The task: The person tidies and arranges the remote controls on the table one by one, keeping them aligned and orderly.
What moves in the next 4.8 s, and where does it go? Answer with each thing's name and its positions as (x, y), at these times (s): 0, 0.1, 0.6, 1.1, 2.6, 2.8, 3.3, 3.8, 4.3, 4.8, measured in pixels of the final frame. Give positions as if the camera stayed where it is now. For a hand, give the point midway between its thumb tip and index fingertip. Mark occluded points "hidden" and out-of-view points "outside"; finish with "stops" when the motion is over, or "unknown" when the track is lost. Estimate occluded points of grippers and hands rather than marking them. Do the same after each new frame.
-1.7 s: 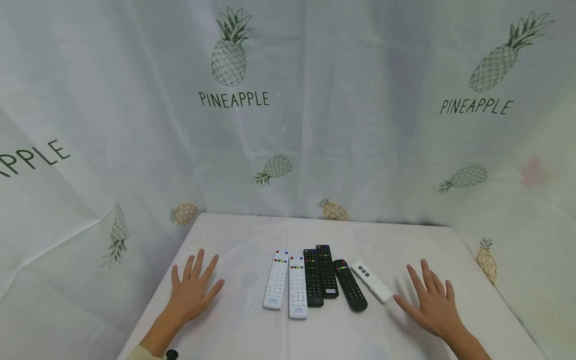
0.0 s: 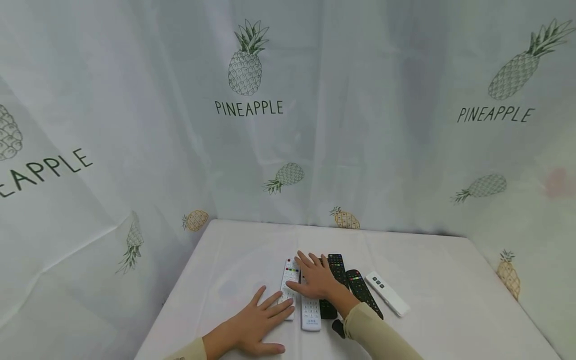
white remote with colored buttons: (289, 286) (289, 286) (285, 286) (276, 286) (246, 284) (243, 284) (240, 282) (239, 281) (239, 277) (241, 276)
left hand: (289, 334) (290, 335) (291, 337) (285, 339) (246, 334) (244, 332) (237, 329) (237, 325) (239, 321) (240, 320)
right hand: (292, 274) (290, 275) (282, 276) (273, 278) (244, 276) (242, 275) unknown

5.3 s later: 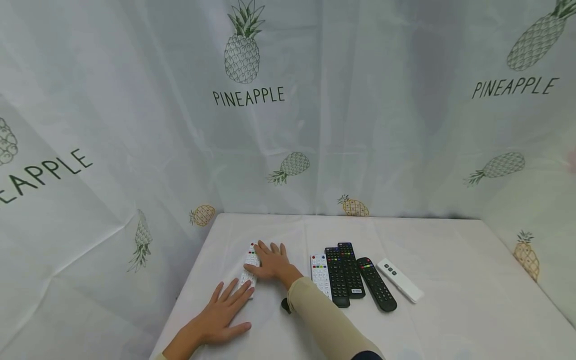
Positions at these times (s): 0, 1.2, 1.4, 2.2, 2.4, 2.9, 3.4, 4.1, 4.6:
white remote with colored buttons: (321, 281) (321, 281) (321, 281) (321, 281) (324, 290) (321, 289) (318, 289) (314, 288) (310, 284)
left hand: (251, 311) (259, 290) (267, 295) (324, 329) (329, 332) stops

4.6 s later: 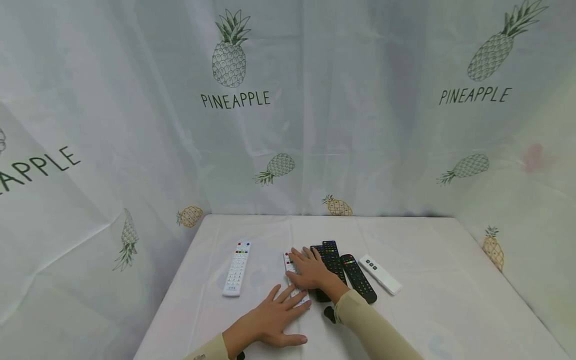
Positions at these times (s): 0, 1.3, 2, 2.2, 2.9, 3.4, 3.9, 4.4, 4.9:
white remote with colored buttons: (294, 278) (280, 276) (274, 274) (272, 274) (268, 272) (266, 271) (264, 270) stops
right hand: (288, 266) (277, 261) (272, 260) (270, 260) unknown

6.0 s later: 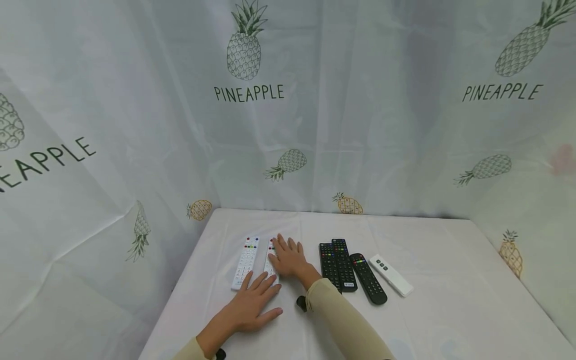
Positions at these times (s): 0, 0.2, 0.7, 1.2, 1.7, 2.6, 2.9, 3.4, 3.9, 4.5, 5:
long black rectangular remote: (330, 268) (330, 268) (330, 268) (330, 268) (330, 268) (329, 271) (328, 272) (326, 273) (324, 274) (320, 274) (317, 273)
right hand: (272, 249) (272, 250) (274, 255) (289, 259) (314, 263) (326, 258) (325, 257) (321, 257) (318, 258) (314, 257) (311, 258)

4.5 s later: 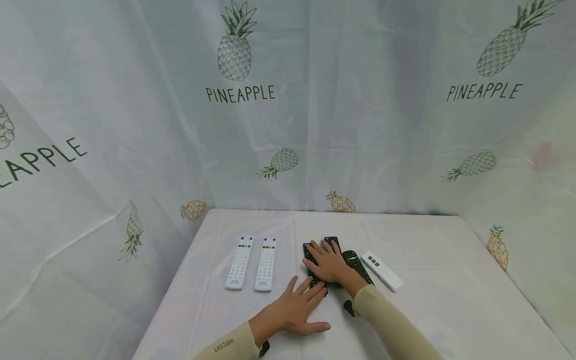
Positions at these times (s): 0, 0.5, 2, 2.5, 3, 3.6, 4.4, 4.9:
long black rectangular remote: (312, 271) (308, 269) (291, 262) (289, 262) stops
right hand: (307, 255) (304, 255) (291, 252) stops

